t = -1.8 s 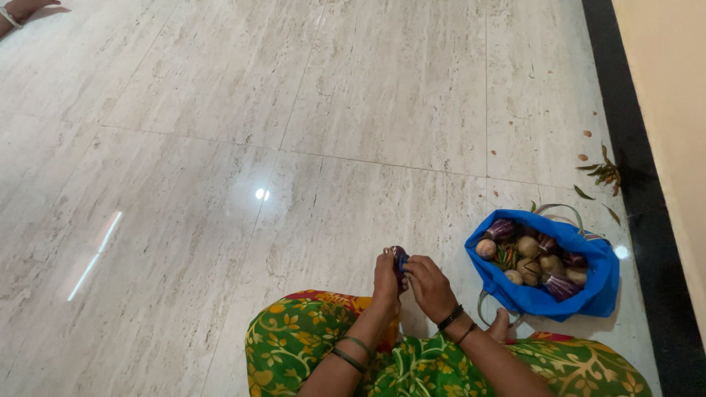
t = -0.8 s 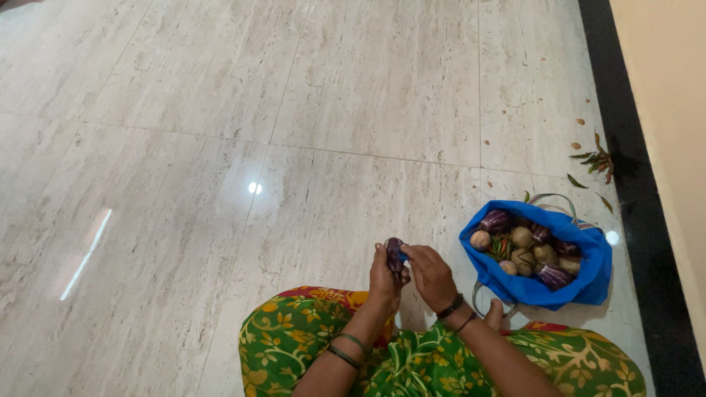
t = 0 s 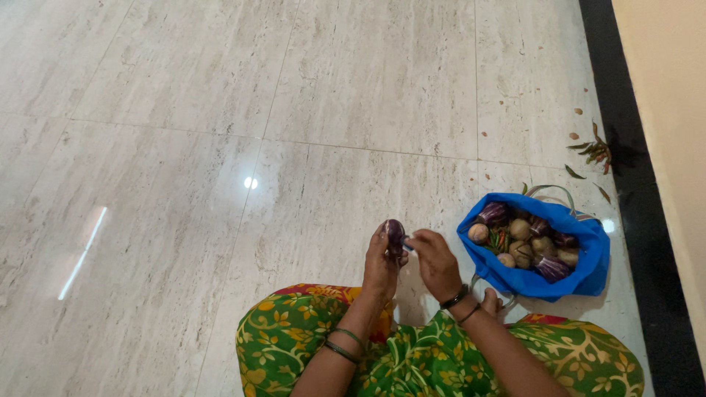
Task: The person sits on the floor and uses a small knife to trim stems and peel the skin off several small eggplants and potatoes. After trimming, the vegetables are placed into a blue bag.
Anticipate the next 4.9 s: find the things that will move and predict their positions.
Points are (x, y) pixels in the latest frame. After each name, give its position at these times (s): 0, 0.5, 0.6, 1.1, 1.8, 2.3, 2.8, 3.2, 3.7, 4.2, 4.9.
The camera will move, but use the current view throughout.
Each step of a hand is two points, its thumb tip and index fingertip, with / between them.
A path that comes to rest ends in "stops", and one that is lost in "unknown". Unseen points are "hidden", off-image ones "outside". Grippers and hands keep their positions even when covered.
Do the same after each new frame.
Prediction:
small purple striped eggplant: (394, 237) (405, 237) (416, 241) (414, 240) (400, 235) (402, 235) (399, 234) (411, 246) (405, 243) (398, 238) (408, 245)
small blue peeling knife: (407, 246) (414, 234) (423, 231) (422, 231) (402, 246) (404, 242) (407, 241) (419, 233) (414, 231) (408, 240) (418, 232)
left hand: (384, 234)/(393, 226) (410, 249)/(405, 224) (416, 256)/(412, 228) (414, 256)/(409, 228) (392, 242)/(396, 222) (396, 238)/(400, 226) (394, 234)/(398, 228) (400, 240)/(408, 232) (397, 236)/(405, 230) (384, 232)/(394, 224) (395, 236)/(403, 227)
right hand: (419, 248)/(412, 236) (425, 243)/(414, 233) (434, 236)/(425, 226) (431, 237)/(423, 226) (416, 254)/(407, 246) (417, 254)/(406, 246) (415, 250)/(409, 245) (426, 238)/(422, 231) (421, 237)/(416, 232) (416, 246)/(409, 244) (425, 238)/(421, 230)

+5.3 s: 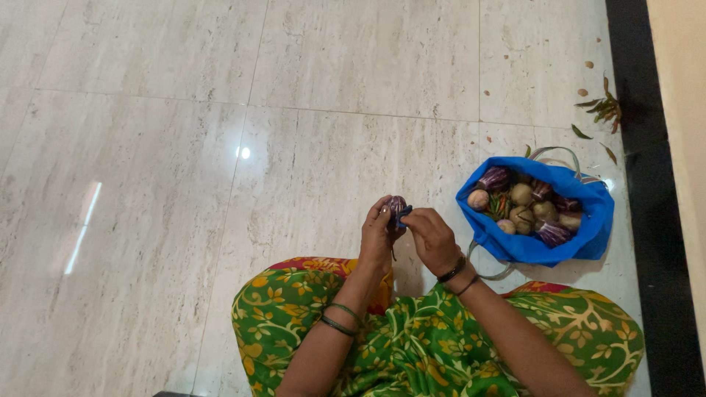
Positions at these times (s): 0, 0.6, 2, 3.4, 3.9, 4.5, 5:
small blue peeling knife: (403, 217) (397, 221) (410, 206) (416, 206) (403, 214) (404, 214) (411, 213)
left hand: (387, 209)/(391, 198) (377, 207)/(384, 197) (394, 210)/(404, 202) (392, 208)/(406, 203) (378, 205)/(393, 199) (386, 205)/(401, 203) (386, 194)/(384, 182)
right hand: (413, 224)/(406, 217) (410, 230)/(399, 221) (421, 214)/(412, 207) (424, 211)/(418, 203) (414, 220)/(406, 212) (417, 219)/(407, 208) (417, 217)/(409, 206)

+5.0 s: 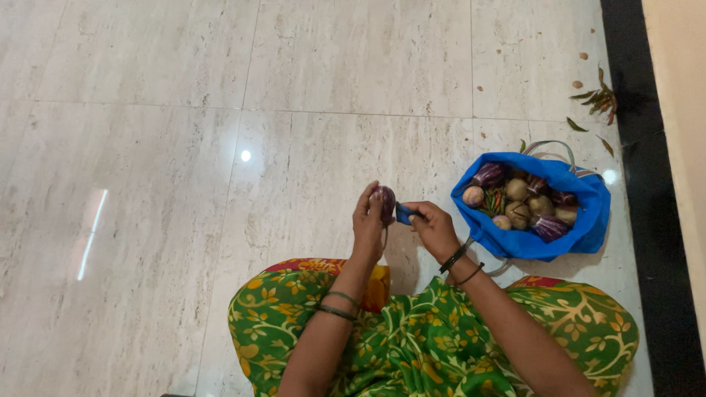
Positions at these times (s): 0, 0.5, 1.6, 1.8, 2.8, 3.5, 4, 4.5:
small purple striped eggplant: (384, 204) (361, 159) (365, 166) stops
small blue peeling knife: (405, 214) (406, 223) (484, 191) (508, 181) (457, 206) (424, 198) stops
small pale round potato: (473, 196) (473, 196) (479, 199) (494, 186) (431, 244) (418, 208) stops
left hand: (379, 196)/(377, 184) (361, 169)/(360, 149) (435, 282)/(417, 243) (420, 267)/(393, 235) (420, 238)/(425, 214) (418, 219)/(403, 180) stops
right hand: (411, 219)/(402, 207) (418, 224)/(402, 215) (469, 196)/(488, 182) (485, 179)/(501, 176) (460, 212)/(449, 196) (433, 203)/(417, 190) stops

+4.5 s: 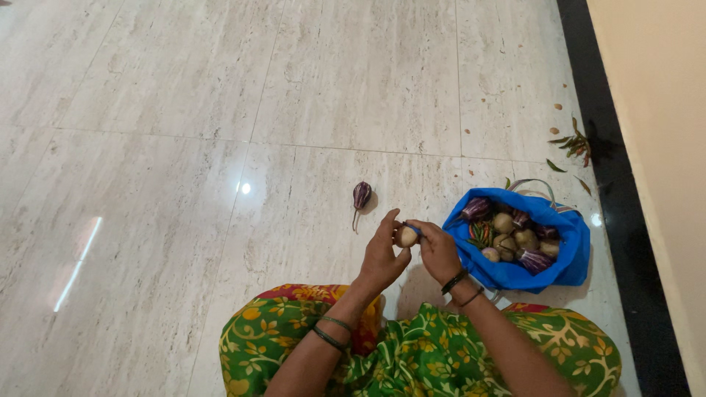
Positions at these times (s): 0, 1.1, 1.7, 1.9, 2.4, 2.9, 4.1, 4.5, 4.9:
small blue peeling knife: (414, 230) (414, 231) (404, 239) (402, 241) (399, 245) (397, 244) (414, 235) (413, 234) (405, 239)
left hand: (407, 248)/(396, 210) (401, 246)/(396, 211) (401, 250)/(398, 229) stops
right hand: (422, 237)/(408, 220) (421, 235)/(409, 223) (416, 242)/(405, 231) (414, 244)/(403, 233) (412, 250)/(400, 239) (413, 251)/(399, 239) (419, 239)/(409, 225) (418, 238)/(409, 225) (418, 244)/(404, 229)

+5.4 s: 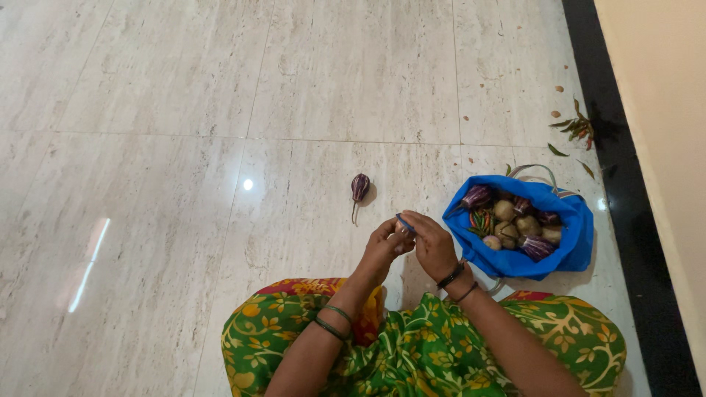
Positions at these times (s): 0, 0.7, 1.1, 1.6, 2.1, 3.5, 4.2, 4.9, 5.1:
small blue peeling knife: (405, 225) (390, 225) (394, 224) (400, 224) (418, 227) (408, 220) (401, 221) (407, 217) (399, 217)
small pale round potato: (402, 229) (390, 221) (392, 220) (400, 233) (404, 221) (405, 232) (404, 234) (402, 227) (389, 215)
left hand: (402, 227)/(408, 220) (380, 216)/(396, 221) (383, 214)/(401, 222) (396, 220)/(408, 232) (407, 233)/(401, 209) (393, 218)/(407, 233) (390, 219)/(405, 235) (386, 217)/(405, 228) (372, 214)/(391, 214)
right hand: (418, 230)/(403, 212) (399, 239)/(393, 219) (404, 236)/(398, 225) (406, 232)/(405, 224) (425, 221)/(416, 220) (413, 219)/(407, 213) (404, 224)/(401, 214) (412, 215)/(407, 211) (405, 225)/(406, 216)

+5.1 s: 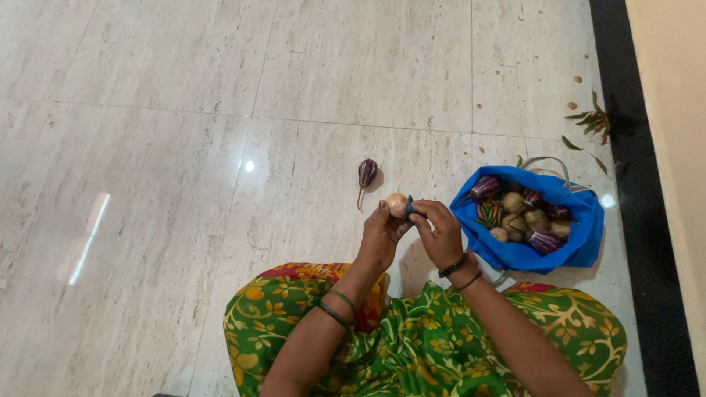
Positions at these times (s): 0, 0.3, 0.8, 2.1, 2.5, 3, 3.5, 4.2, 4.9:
small blue peeling knife: (408, 207) (419, 207) (421, 206) (407, 219) (418, 208) (415, 209) (420, 210) (412, 220) (405, 239)
small pale round potato: (397, 205) (405, 207) (410, 213) (405, 225) (404, 205) (401, 204) (407, 205) (403, 224) (405, 251)
left hand: (380, 203)/(399, 204) (388, 204)/(405, 206) (397, 208)/(413, 204) (389, 203)/(407, 223) (399, 206)/(397, 196) (407, 216)/(393, 193) (412, 219)/(400, 194) (395, 212)/(407, 222) (391, 224)/(405, 258)
right hand: (414, 216)/(415, 206) (424, 210)/(422, 201) (430, 207)/(422, 200) (421, 219)/(408, 213) (421, 215)/(420, 199) (418, 218)/(417, 205) (420, 214)/(417, 205) (422, 223)/(411, 213) (414, 237)/(405, 232)

